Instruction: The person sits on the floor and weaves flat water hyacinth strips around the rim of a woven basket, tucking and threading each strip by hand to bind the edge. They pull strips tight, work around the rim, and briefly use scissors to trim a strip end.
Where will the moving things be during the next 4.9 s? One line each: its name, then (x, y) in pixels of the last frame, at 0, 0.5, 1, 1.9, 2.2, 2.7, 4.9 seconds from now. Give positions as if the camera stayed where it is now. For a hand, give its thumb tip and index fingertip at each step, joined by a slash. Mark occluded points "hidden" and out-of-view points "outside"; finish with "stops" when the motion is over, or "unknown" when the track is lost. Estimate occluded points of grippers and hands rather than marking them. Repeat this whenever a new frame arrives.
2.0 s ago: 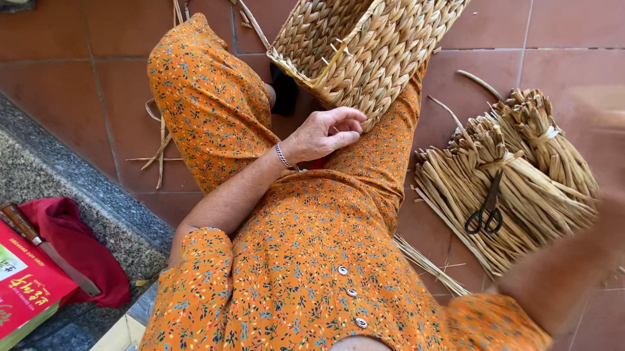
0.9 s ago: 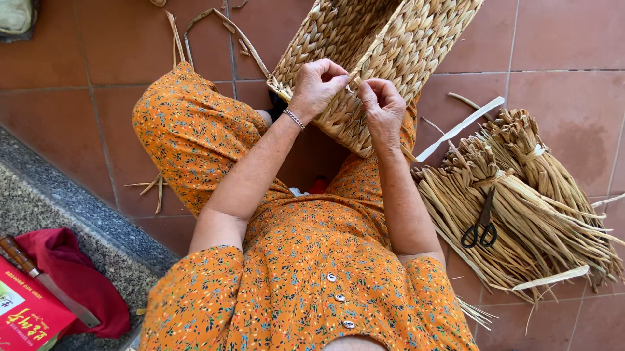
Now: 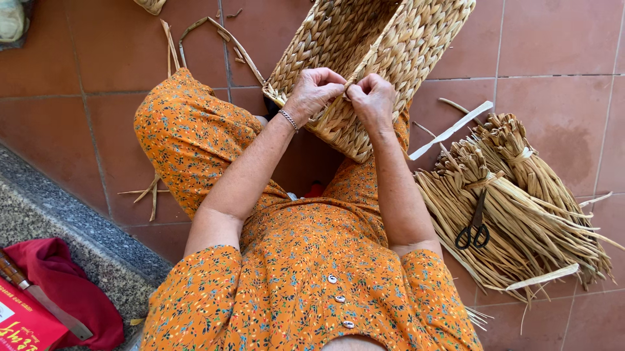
long flat pale water hyacinth strip: (414, 155) (420, 150) (419, 141) (406, 153) (397, 155) (383, 135) (135, 54)
left hand: (344, 86)/(346, 84) (344, 76)/(344, 83) (332, 74)/(333, 77) (346, 86)/(340, 86) (344, 108)/(338, 89) (330, 68)/(335, 86) outside/(8, 27)
right hand: (351, 86)/(358, 92) (352, 85)/(356, 90) (352, 88)/(354, 90) (356, 120)/(364, 127) (342, 132)/(343, 132) (343, 86)/(341, 84) (344, 94)/(350, 92)

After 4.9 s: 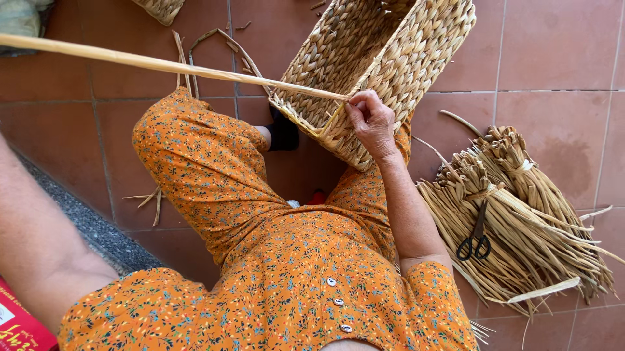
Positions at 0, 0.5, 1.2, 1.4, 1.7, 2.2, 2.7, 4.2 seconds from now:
long flat pale water hyacinth strip: (146, 62) (262, 7) (252, 59) (256, 52) (232, 14) (229, 19) (244, 61) (233, 44)
left hand: outside/(26, 35) (163, 20)/(190, 47) (318, 84)/(322, 85) (329, 92)/(328, 92) (330, 96)/(331, 90) (335, 99)/(336, 92) (346, 106)/(340, 96) (340, 99)/(343, 96)

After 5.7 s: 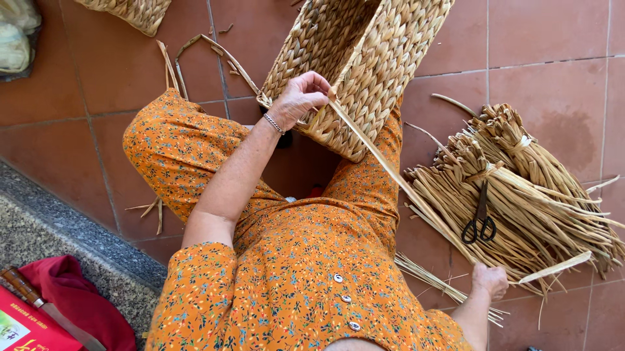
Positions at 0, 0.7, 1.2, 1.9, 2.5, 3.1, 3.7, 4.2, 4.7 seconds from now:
long flat pale water hyacinth strip: (405, 185) (364, 146) (387, 192) (335, 168) (316, 94) (202, 58) (158, 46) (140, 72) (195, 23)
left hand: (327, 98)/(327, 91) (331, 95)/(325, 94) (330, 104)/(323, 107) (333, 103)/(324, 101) (272, 66)/(283, 69) (83, 5)/(81, 6) (30, 28)/(28, 12) (33, 45)/(27, 35) (139, 40)/(174, 51)
right hand: (479, 257)/(487, 261) (347, 133)/(352, 133) (345, 148)/(355, 161) (338, 153)/(336, 164) (330, 97)/(327, 89) (329, 98)/(328, 85) (334, 96)/(341, 92) stops

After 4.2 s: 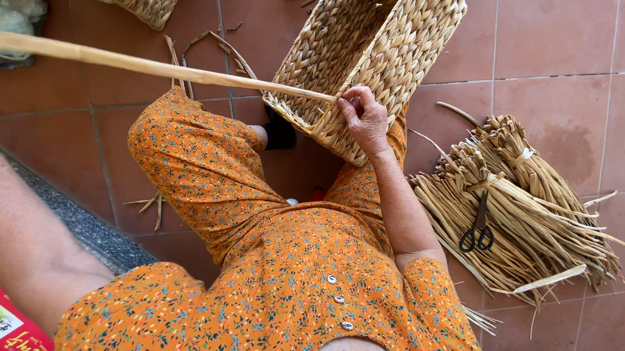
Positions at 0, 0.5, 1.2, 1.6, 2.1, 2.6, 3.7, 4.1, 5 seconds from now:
long flat pale water hyacinth strip: (146, 66) (204, 20) (253, 44) (275, 31) (267, 29) (357, 130) (382, 165) (353, 148) (344, 184)
left hand: (38, 34)/(33, 24) (146, 34)/(181, 47) (322, 101)/(320, 94) (331, 105)/(330, 97) (330, 105)/(332, 101) (332, 100)/(334, 97) (336, 105)/(331, 103) (331, 109)/(323, 111) (332, 126)/(327, 112)
right hand: (341, 101)/(347, 96) (343, 100)/(349, 98) (337, 112)/(347, 98) (338, 110)/(348, 102) (336, 113)/(345, 112) (408, 188)/(414, 191) (412, 172)/(413, 167) (343, 139)/(354, 149) (345, 155)/(335, 166)

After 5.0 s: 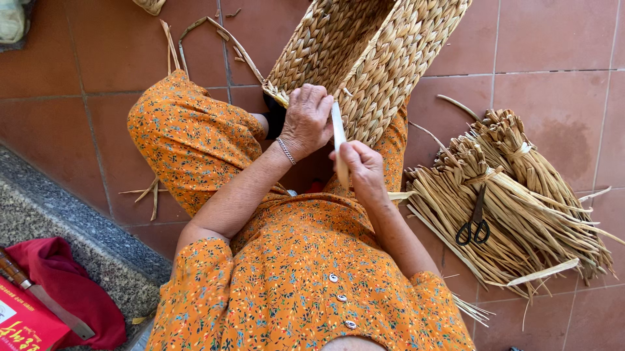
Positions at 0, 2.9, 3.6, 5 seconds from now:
long flat pale water hyacinth strip: (344, 175) (246, 16) (246, 33) (315, 5)
left hand: (332, 117)/(327, 102) outside (311, 78)/(310, 77) (328, 95)/(331, 88)
right hand: (345, 146)/(335, 158) (335, 112)/(337, 103) (336, 113)/(338, 103) (340, 104)/(343, 103)

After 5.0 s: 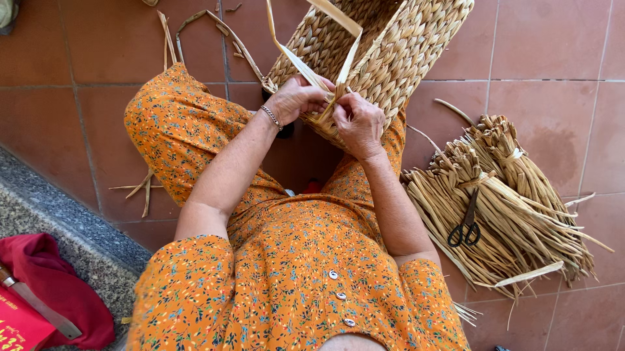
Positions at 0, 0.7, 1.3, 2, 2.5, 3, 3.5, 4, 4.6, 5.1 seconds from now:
long flat pale water hyacinth strip: (317, 4) (335, 101) (377, 159) (393, 184) (359, 137) (357, 161) (355, 160) (318, 165) (319, 125) (179, 58)
left hand: (326, 95)/(330, 88) (327, 103)/(332, 85) (328, 100)/(332, 89) (328, 97)/(333, 96) (337, 95)/(330, 96) (339, 100)/(330, 98) (339, 94)/(330, 99) (332, 113)/(325, 104) (307, 84)/(309, 91) (111, 27)/(111, 25)
right hand: (338, 104)/(341, 103) (386, 170)/(385, 173) (434, 227)/(438, 229) (448, 257)/(459, 262) (355, 137)/(359, 131) (342, 143)/(351, 155) (345, 149)/(354, 162) (308, 168)/(314, 168) (327, 103)/(330, 100) (327, 100)/(326, 95)

